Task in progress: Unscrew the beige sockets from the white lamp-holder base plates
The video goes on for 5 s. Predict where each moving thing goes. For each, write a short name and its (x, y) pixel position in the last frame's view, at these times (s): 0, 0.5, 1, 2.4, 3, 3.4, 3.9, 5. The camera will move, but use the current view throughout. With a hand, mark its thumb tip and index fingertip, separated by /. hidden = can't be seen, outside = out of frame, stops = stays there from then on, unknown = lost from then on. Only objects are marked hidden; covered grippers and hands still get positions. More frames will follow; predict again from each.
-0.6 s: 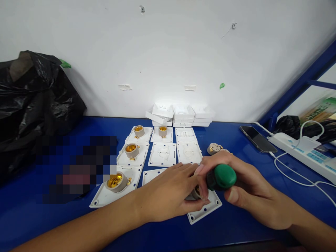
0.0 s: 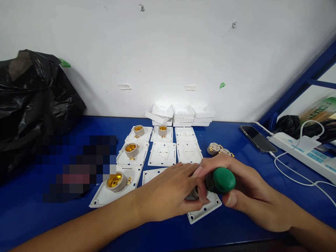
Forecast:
green and black screwdriver: (219, 181) (219, 183) (220, 180) (224, 165) (226, 160) (218, 156) (216, 157) (216, 161)
left hand: (209, 204)/(199, 202) (209, 204)/(200, 201) (210, 205)/(200, 200) (208, 206)/(201, 190) (208, 206)/(204, 189) (206, 203)/(204, 189) (207, 205)/(204, 189) (206, 204)/(201, 191)
right hand: (223, 207)/(197, 179) (221, 212)/(197, 180) (220, 208)/(198, 174) (219, 173)/(217, 153) (216, 163)/(220, 151) (209, 164)/(214, 134) (214, 161)/(212, 137) (211, 170)/(214, 143)

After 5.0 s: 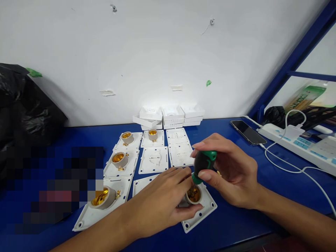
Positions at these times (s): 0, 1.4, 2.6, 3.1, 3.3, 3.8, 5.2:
green and black screwdriver: (202, 167) (208, 161) (223, 121) (227, 117) (235, 115) (229, 119) (223, 126)
beige socket with brass insert: (193, 195) (194, 194) (196, 168) (205, 160) (206, 159) (205, 155) (204, 159)
left hand: (201, 208)/(195, 195) (204, 210)/(196, 192) (209, 181)/(198, 168) (211, 170)/(207, 156) (211, 165)/(207, 154) (204, 163)/(205, 158) (200, 177)/(195, 176)
right hand: (199, 176)/(197, 149) (218, 158)/(206, 148) (233, 103)/(226, 98) (235, 100)/(226, 98) (245, 96)/(236, 92) (236, 102)/(228, 97) (228, 110)/(222, 105)

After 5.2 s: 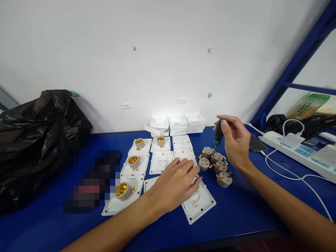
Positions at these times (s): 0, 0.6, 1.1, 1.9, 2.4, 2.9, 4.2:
beige socket with brass insert: (161, 141) (161, 141) (162, 143) (160, 170) (203, 178) (191, 205) (196, 183)
white square base plate: (196, 199) (191, 187) (194, 186) (194, 186) (194, 186) (194, 186) (166, 188)
white square base plate: (161, 146) (161, 146) (164, 147) (162, 175) (204, 188) (194, 215) (197, 188)
white square base plate: (161, 162) (161, 162) (161, 162) (163, 149) (161, 145) stops
white square base plate: (153, 189) (153, 189) (153, 189) (169, 167) (158, 165) stops
left hand: (200, 178)/(197, 178) (193, 171)/(192, 165) (163, 146)/(163, 146) (160, 171)/(160, 175) (203, 182)/(204, 187) (191, 214)/(194, 221) (180, 171)/(180, 158)
right hand: (222, 122)/(217, 118) (226, 122)/(221, 117) (223, 127)/(217, 121) (221, 127)/(215, 122) (225, 124)/(219, 120) (222, 127)/(216, 122) (217, 129)/(211, 125)

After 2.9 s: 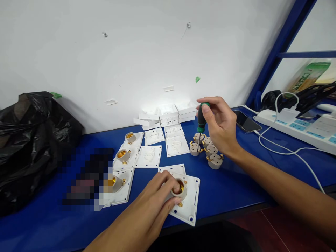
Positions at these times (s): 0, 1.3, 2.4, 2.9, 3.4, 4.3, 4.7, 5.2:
green and black screwdriver: (202, 120) (199, 124) (184, 141) (184, 143) (181, 144) (180, 144) (181, 143) (181, 141)
beige socket with brass insert: (178, 189) (185, 169) stops
white square base plate: (174, 173) (155, 177) (141, 177) stops
white square base plate: (182, 198) (187, 173) stops
left hand: (177, 197)/(181, 203) (168, 159)/(170, 147) (187, 175)/(187, 164) stops
right hand: (203, 107)/(197, 103) (198, 111)/(192, 108) (184, 137)/(179, 127) (184, 144)/(179, 129) (179, 150)/(180, 135) (189, 144)/(177, 136) (188, 135)/(179, 131) (190, 133)/(177, 130)

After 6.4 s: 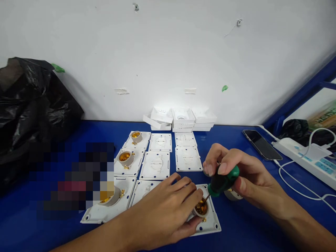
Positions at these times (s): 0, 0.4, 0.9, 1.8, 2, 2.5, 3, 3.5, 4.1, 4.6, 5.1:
green and black screwdriver: (221, 182) (216, 166) (220, 177) (226, 186) (227, 183) (226, 185) (227, 184) (228, 183) (229, 184) (229, 183) (232, 192)
left hand: (203, 221)/(198, 208) (202, 219)/(200, 204) (202, 218)/(203, 201) (201, 216)/(201, 209) (199, 214)/(200, 207) (199, 216)/(201, 208) (199, 212)/(203, 204) (201, 209)/(205, 202) (200, 209)/(203, 203) (201, 210)/(207, 202) (198, 212)/(205, 203)
right hand: (238, 185)/(222, 175) (225, 166)/(211, 153) (227, 184)/(222, 169) (208, 203)/(214, 181) (212, 197)/(216, 174) (211, 197)/(208, 173) (214, 197)/(211, 173) (211, 194)/(210, 171) (214, 197)/(211, 172) (215, 196)/(212, 175) (234, 208)/(213, 187)

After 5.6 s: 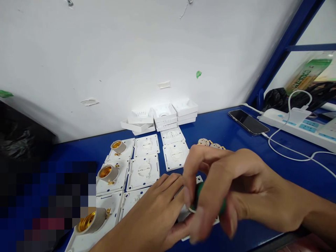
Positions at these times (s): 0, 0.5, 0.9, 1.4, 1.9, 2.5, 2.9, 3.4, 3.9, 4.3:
green and black screwdriver: (206, 198) (200, 187) (196, 184) (195, 185) (200, 182) (199, 177) (201, 196) (200, 194) (197, 189) (198, 175)
right hand: (208, 220)/(186, 235) (218, 192)/(183, 191) (215, 180)/(183, 181) (212, 186)/(184, 184) (216, 170)/(196, 172) (219, 183)/(193, 168) unknown

